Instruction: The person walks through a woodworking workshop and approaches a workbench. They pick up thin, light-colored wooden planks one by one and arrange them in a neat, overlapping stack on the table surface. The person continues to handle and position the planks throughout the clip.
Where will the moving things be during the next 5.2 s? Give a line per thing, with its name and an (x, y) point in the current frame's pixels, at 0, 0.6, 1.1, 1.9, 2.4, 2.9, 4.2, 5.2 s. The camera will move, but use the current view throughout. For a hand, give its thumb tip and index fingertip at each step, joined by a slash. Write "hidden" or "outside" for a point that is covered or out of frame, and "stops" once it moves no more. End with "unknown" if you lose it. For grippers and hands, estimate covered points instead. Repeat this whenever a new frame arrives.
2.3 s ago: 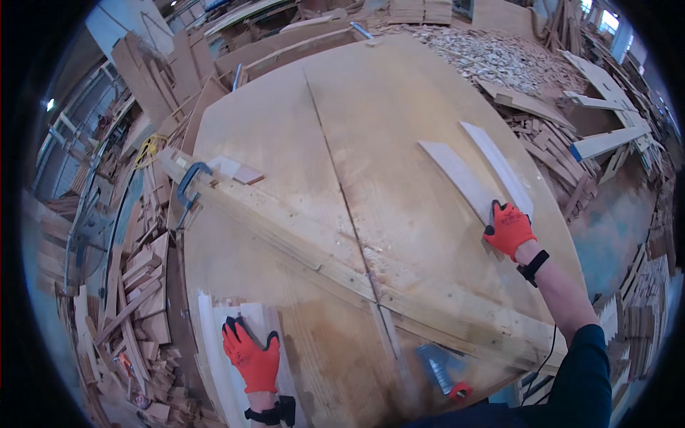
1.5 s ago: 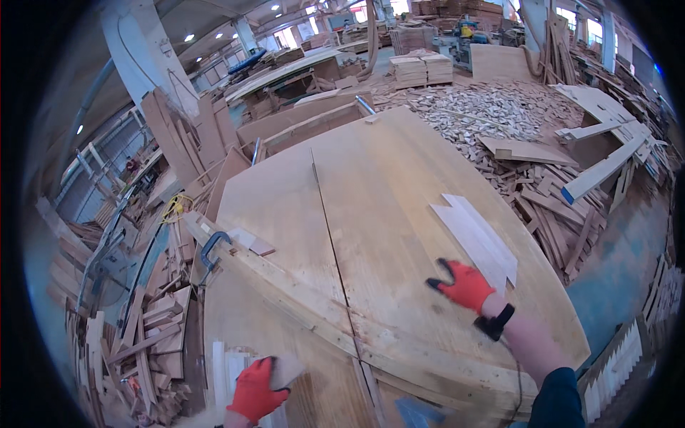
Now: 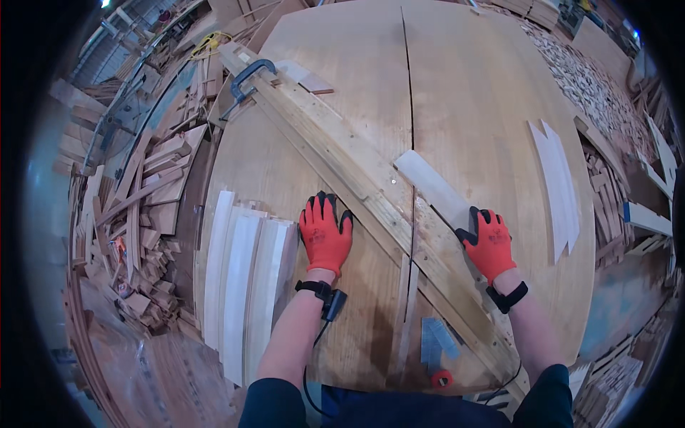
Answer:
thin pale wooden plank: (449, 203) (447, 202) (456, 223) (448, 208) (447, 201) (449, 201) (448, 249) (436, 337)
plywood sliding saw table with diagonal fence: (412, 171) (409, 168) (406, 178) (411, 177) (415, 167) (415, 170) (415, 185) (384, 303)
left hand: (345, 217)/(329, 195) (341, 205)/(324, 186) (340, 208)/(325, 187) (347, 212)/(331, 189) (354, 203)/(338, 181) (359, 205)/(344, 185) (353, 228)/(338, 207) (381, 297)/(372, 277)
right hand: (462, 236)/(477, 211) (452, 228)/(467, 207) (447, 231)/(463, 217) (454, 237)/(470, 215) (453, 231)/(469, 213) (454, 230)/(469, 214) (440, 253)/(453, 245) (429, 378)/(455, 366)

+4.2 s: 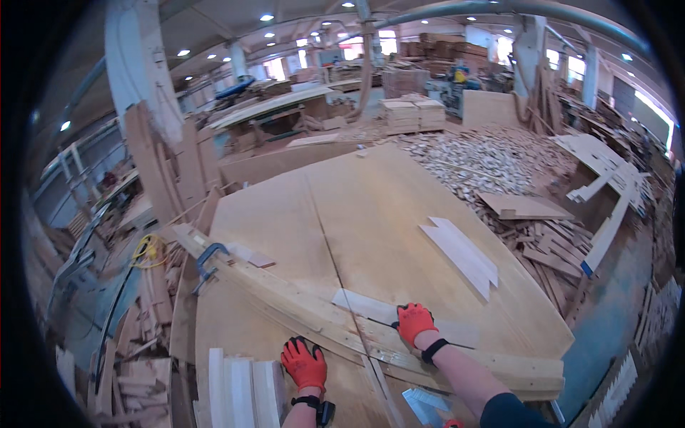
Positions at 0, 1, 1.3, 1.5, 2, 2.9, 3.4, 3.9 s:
thin pale wooden plank: (401, 319) (457, 388) (468, 397) (463, 397) (392, 390) (348, 375) (344, 366) (355, 364)
small triangular wood offcut: hidden (369, 382) (417, 407) hidden hidden hidden hidden hidden
plywood sliding saw table with diagonal fence: (342, 289) (380, 387) (380, 387) (380, 387) (380, 387) (380, 387) (381, 392) (386, 395)
left hand: (318, 351)/(296, 340) (379, 391)/(358, 380) (422, 419)/(419, 399) outside (364, 412)/(348, 396) (340, 385)/(330, 371) (337, 381)/(328, 367) (348, 381)/(341, 365)
right hand: (397, 326)/(403, 314) (488, 418)/(499, 390) (499, 424)/(510, 398) (497, 425)/(506, 401) (440, 413)/(445, 389) (409, 394)/(407, 380) outside/(439, 418) outside/(443, 427)

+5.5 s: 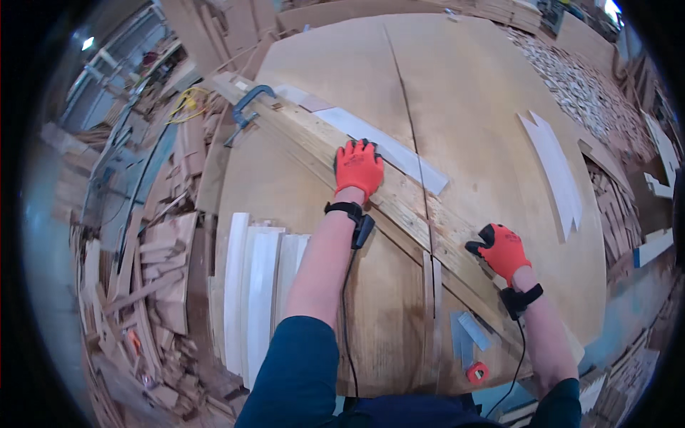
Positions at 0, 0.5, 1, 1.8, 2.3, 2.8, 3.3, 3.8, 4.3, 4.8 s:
thin pale wooden plank: (385, 146) (379, 141) (367, 124) (375, 132) (519, 153) (525, 165) stops
thin pale wooden plank: hidden hidden hidden (262, 279) (252, 275) (395, 183) (495, 195) (481, 194) (475, 193) (469, 196)
small triangular wood offcut: hidden (433, 169) (477, 41) hidden hidden hidden hidden hidden hidden hidden
plywood sliding saw table with diagonal fence: (420, 171) (420, 150) (420, 150) (420, 150) (420, 150) (420, 150) (420, 150) (423, 164) stops
left hand: (376, 158)/(366, 146) (373, 153)/(361, 141) (384, 159)/(370, 143) (281, 287)/(251, 259) (267, 283)/(242, 251) (465, 240)/(491, 206) (391, 196)/(373, 170) (368, 215)/(343, 201) (367, 208)/(343, 195) (367, 204)/(345, 192)
right hand: (473, 248)/(484, 239) (435, 181)/(446, 165) (485, 91)/(474, 88) (409, 156)/(412, 135) (541, 194)/(551, 182) (508, 225)/(494, 202) (548, 240)/(547, 218) (490, 215)/(493, 194) (485, 217)/(486, 192) (476, 217)/(479, 198)

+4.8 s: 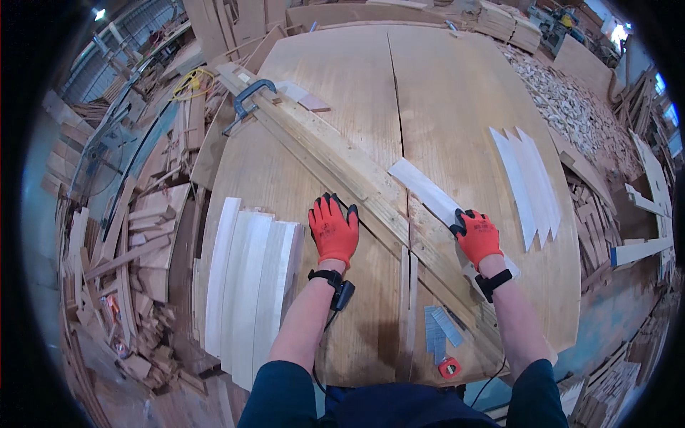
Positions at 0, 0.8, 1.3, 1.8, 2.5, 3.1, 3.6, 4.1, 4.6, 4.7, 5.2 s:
thin pale wooden plank: (452, 214) (447, 223) (459, 230) (457, 269) (454, 339) (480, 356) (465, 356) (400, 320) (377, 306) (381, 306) (377, 280)
small triangular wood offcut: hidden hidden (400, 199) (400, 199) (400, 199) (413, 295) hidden hidden hidden hidden hidden
plywood sliding saw table with diagonal fence: (406, 177) (396, 176) (411, 181) (412, 224) (420, 350) (420, 350) (420, 350) (420, 350) (420, 350) (420, 350) (415, 331)
left hand: (351, 212)/(331, 197) (355, 224)/(334, 210) (360, 228)/(340, 213) (355, 267)/(335, 253) (354, 352)/(334, 339) (427, 366)/(425, 345) (482, 391)/(487, 372) (371, 354)/(364, 335) (372, 327)/(368, 305) (372, 325)/(367, 303) (362, 296)/(356, 274)
right hand: (456, 235)/(461, 217) (453, 237)/(457, 226) (456, 242)/(462, 229) (449, 281)/(459, 266) (466, 351)/(479, 341) (482, 399)/(507, 377) (474, 395)/(496, 374) (441, 363)/(450, 340) (432, 343)/(433, 331) (431, 344)/(434, 331) (444, 378)/(449, 365)

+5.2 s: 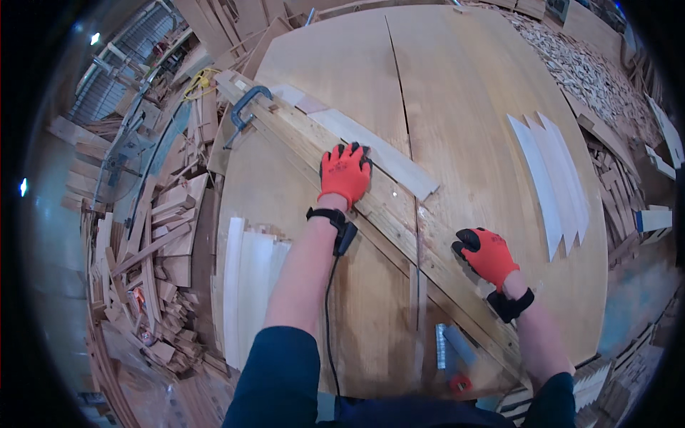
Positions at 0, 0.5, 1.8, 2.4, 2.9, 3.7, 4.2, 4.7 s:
thin pale wooden plank: (378, 151) (377, 97) (380, 60) (393, 120) (407, 166) (402, 183) (385, 177) (420, 178)
small triangular wood offcut: hidden hidden (424, 87) (424, 87) (436, 201) (510, 184) hidden hidden
plywood sliding saw table with diagonal fence: (413, 173) (406, 108) (410, 63) (435, 130) (447, 186) (453, 225) stops
left hand: (365, 165)/(359, 148) (371, 109)/(366, 99) (381, 75)/(376, 69) (387, 134)/(374, 120) (397, 188)/(382, 168) (408, 208)/(395, 188) (400, 208)/(384, 190) (404, 232)/(393, 207)
right hand: (458, 248)/(462, 238) (457, 178)/(465, 170) (457, 120)/(466, 118) (471, 214)/(483, 207) (440, 215)/(456, 198) (522, 203)/(525, 207) (410, 209)/(419, 181) (443, 218)/(447, 192)

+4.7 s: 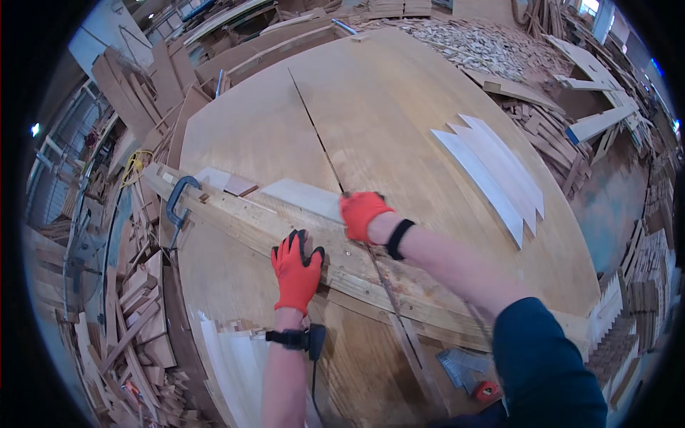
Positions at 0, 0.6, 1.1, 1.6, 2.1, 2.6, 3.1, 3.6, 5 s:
thin pale wooden plank: (316, 201) (458, 188) (453, 187) (458, 188) stops
thin pale wooden plank: hidden (252, 398) (252, 398) (252, 398) (251, 407) (340, 225) (433, 245) (417, 237) (356, 169)
plywood sliding saw table with diagonal fence: (353, 219) (353, 219) (353, 219) (353, 219) (353, 219) (353, 219) (353, 219) (349, 223) (298, 153)
left hand: (318, 253)/(303, 234) (251, 374)/(221, 362) (291, 396)/(239, 382) (295, 402)/(243, 385) (264, 407)/(249, 400) (306, 267)/(295, 246) (313, 298)/(285, 285) (309, 287)/(283, 274) (279, 208)/(262, 201)
right hand: (351, 229)/(349, 205) (478, 225)/(488, 202) (469, 227)/(470, 199) (475, 219)/(488, 185) (454, 221)/(463, 186) (407, 282)/(408, 222) (458, 266)/(460, 236) (425, 253)/(429, 224) (355, 177)/(363, 166)

